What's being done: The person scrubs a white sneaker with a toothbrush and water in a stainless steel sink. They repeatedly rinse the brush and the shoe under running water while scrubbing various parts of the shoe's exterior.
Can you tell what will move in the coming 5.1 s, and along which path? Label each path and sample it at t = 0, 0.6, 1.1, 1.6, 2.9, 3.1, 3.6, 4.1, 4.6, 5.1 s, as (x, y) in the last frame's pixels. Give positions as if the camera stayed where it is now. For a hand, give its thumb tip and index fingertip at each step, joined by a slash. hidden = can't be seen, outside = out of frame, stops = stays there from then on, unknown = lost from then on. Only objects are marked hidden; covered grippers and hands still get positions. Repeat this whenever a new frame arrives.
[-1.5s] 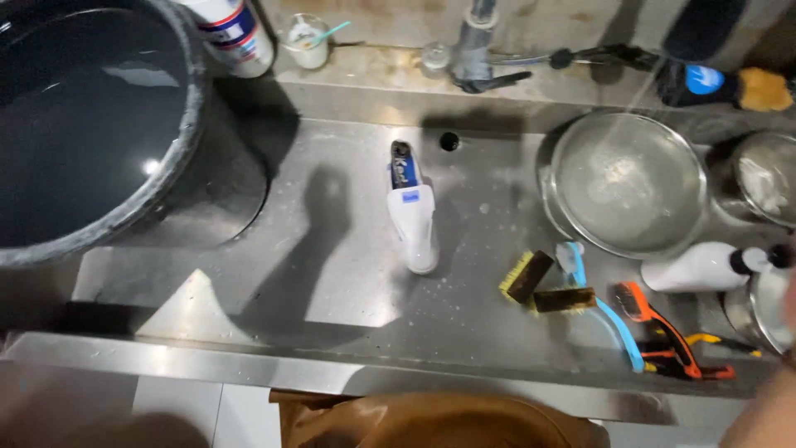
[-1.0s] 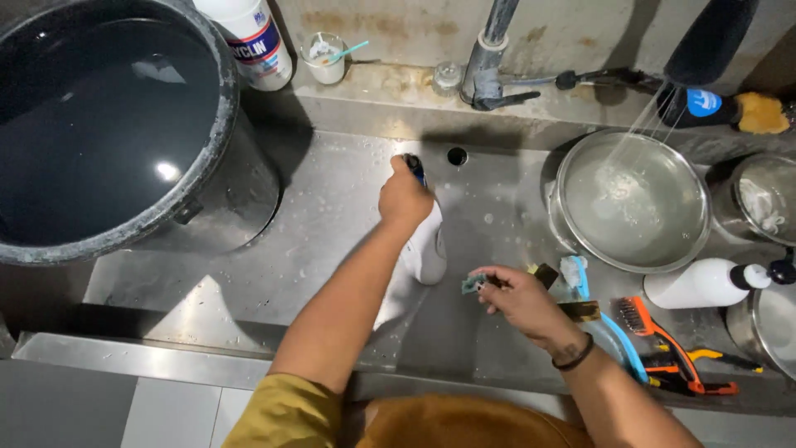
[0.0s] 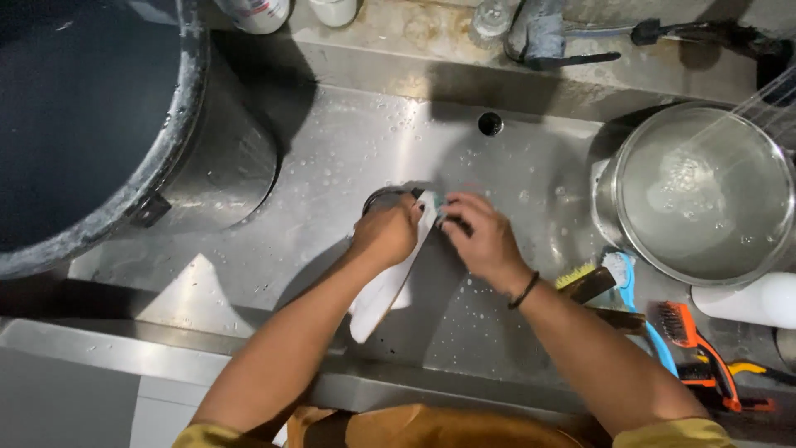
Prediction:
white sneaker with shoe tree inside: (391, 274) (390, 289) (387, 289) (388, 297) stops
small teal scrub pad: (440, 207) (429, 214) (426, 219) (425, 217) (431, 211) (430, 218) (436, 210) (432, 209) (432, 215) (429, 219)
left hand: (416, 206)/(411, 215) (413, 223)/(408, 232) (416, 219)/(406, 234) (415, 218)/(404, 234) (410, 222)/(404, 235) (413, 222)/(404, 237) (411, 224)/(394, 240) (405, 224)/(400, 241) stops
right hand: (448, 222)/(444, 209) (440, 217)/(434, 213) (443, 224)/(429, 229) (434, 212)/(421, 224) (444, 214)/(431, 223) (446, 218)/(436, 227) (450, 207)/(435, 214) (445, 213)/(434, 219) (450, 213)/(435, 218) (451, 217)/(434, 223)

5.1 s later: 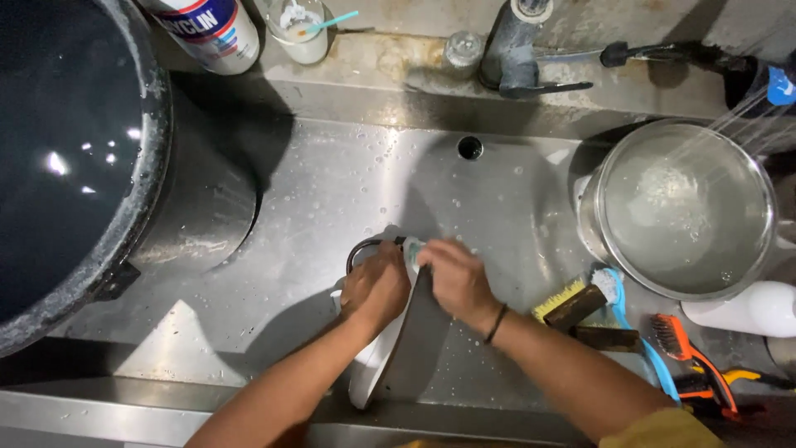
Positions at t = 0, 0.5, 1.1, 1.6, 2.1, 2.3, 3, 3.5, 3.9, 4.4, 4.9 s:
white sneaker with shoe tree inside: (383, 333) (386, 330) (382, 333) (405, 252) (384, 314) (387, 330) (396, 345) (391, 342) (398, 352) (414, 347) (417, 344)
small teal scrub pad: (415, 253) (417, 246) (423, 231) (431, 211) (451, 285) (409, 324) (427, 374) (430, 389) (414, 410) (444, 405) (449, 406)
left hand: (395, 261)/(387, 271) (394, 265)/(388, 272) (397, 255)/(391, 270) (405, 276)/(403, 276) (426, 347)/(378, 333) (434, 351)/(370, 329) (441, 368)/(414, 336) (438, 375)/(409, 342) (438, 399)/(405, 369) (453, 399)/(421, 367) (447, 397)/(428, 366)
right hand: (437, 249)/(421, 257) (437, 245)/(420, 256) (426, 233)/(412, 243) (454, 220)/(441, 218) (458, 284)/(449, 283) (431, 333)/(419, 336) (442, 359)/(422, 386) (442, 367)/(428, 401) (448, 389)/(431, 412) (470, 393)/(456, 426) (479, 387)/(462, 422)

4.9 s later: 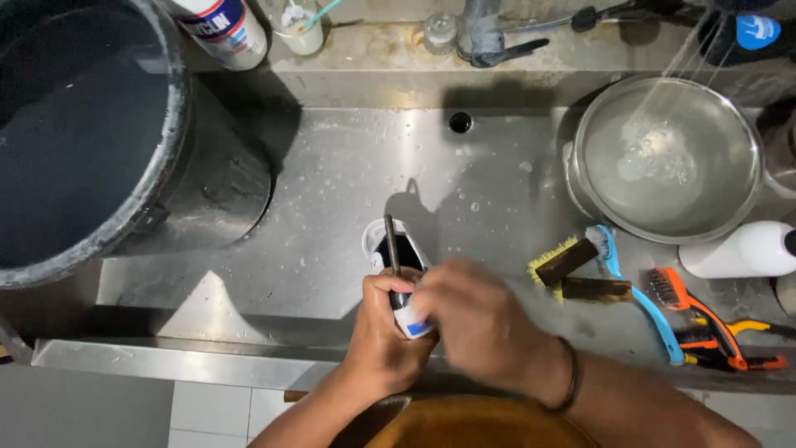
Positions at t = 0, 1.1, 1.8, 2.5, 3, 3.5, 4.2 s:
white sneaker with shoe tree inside: (399, 274) (421, 242) (414, 235) (403, 244) (398, 239) (389, 234) (401, 230)
small teal scrub pad: (415, 305) (444, 247) (436, 249) (431, 232) (417, 253) (414, 228) hidden
left hand: (429, 322)/(406, 287) (461, 284)/(432, 243) (465, 269)/(445, 223) (446, 255)/(424, 217) (429, 251)/(416, 218) (423, 244)/(404, 214) (442, 249)/(426, 202)
right hand: (440, 289)/(426, 317) (471, 253)/(457, 273) (466, 255)/(453, 273) (450, 250)/(440, 238) (446, 265)/(426, 272) (436, 248)/(416, 255) (419, 238)/(419, 250)

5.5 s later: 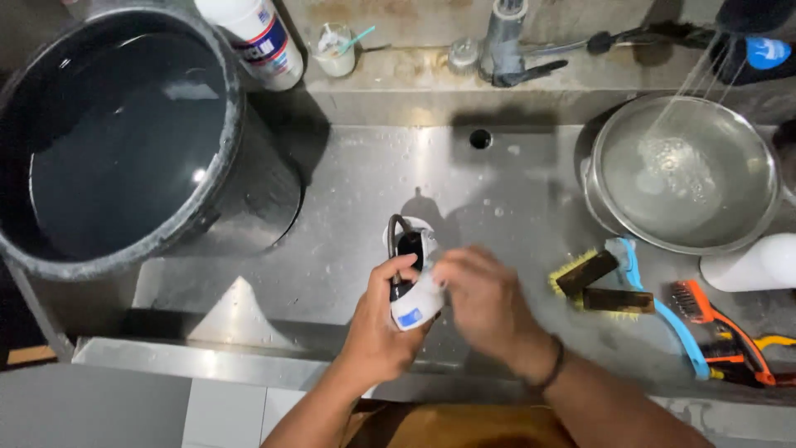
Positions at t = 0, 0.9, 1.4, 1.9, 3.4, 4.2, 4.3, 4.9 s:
white sneaker with shoe tree inside: (414, 276) (415, 274) (417, 276) (412, 264) (410, 263) (406, 256) stops
small teal scrub pad: (434, 261) (433, 278) (415, 282) hidden hidden hidden (405, 273) hidden
left hand: (423, 318)/(410, 261) (425, 312)/(419, 275) (422, 324)/(409, 269) (418, 305)/(395, 262) (418, 309)/(400, 261) (408, 306)/(390, 262) (407, 306)/(389, 262) (411, 301)/(390, 259)
right hand: (445, 277)/(432, 287) (445, 283)/(435, 298) (439, 288)/(423, 298) (433, 289)/(414, 295) (432, 267)/(423, 273) (440, 246)/(425, 247) (431, 262)/(417, 266) (432, 248)/(425, 258)

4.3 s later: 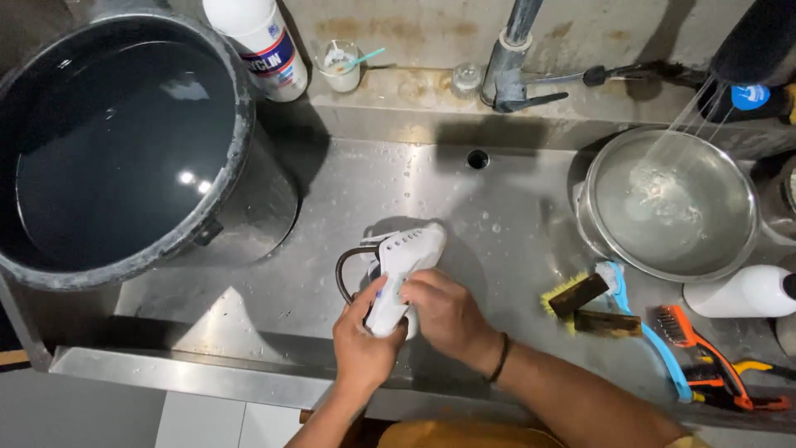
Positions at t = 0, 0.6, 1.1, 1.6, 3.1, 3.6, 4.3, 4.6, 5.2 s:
small teal scrub pad: (402, 290) hidden hidden hidden hidden hidden hidden hidden (644, 208)
left hand: (402, 323)/(385, 278) (406, 318)/(387, 275) (408, 318)/(385, 279) (405, 316)/(383, 277) (402, 314)/(382, 275) (400, 314)/(382, 272) (390, 318)/(376, 273) (390, 318)/(381, 271) (370, 320)/(356, 290)
right hand: (428, 280)/(413, 283) (430, 266)/(422, 276) (427, 273)/(417, 282) (418, 285)/(411, 292) (428, 236)/(426, 250) (430, 235)/(431, 252) (435, 246)/(423, 245) (427, 239)/(426, 250) (651, 206)/(644, 206)

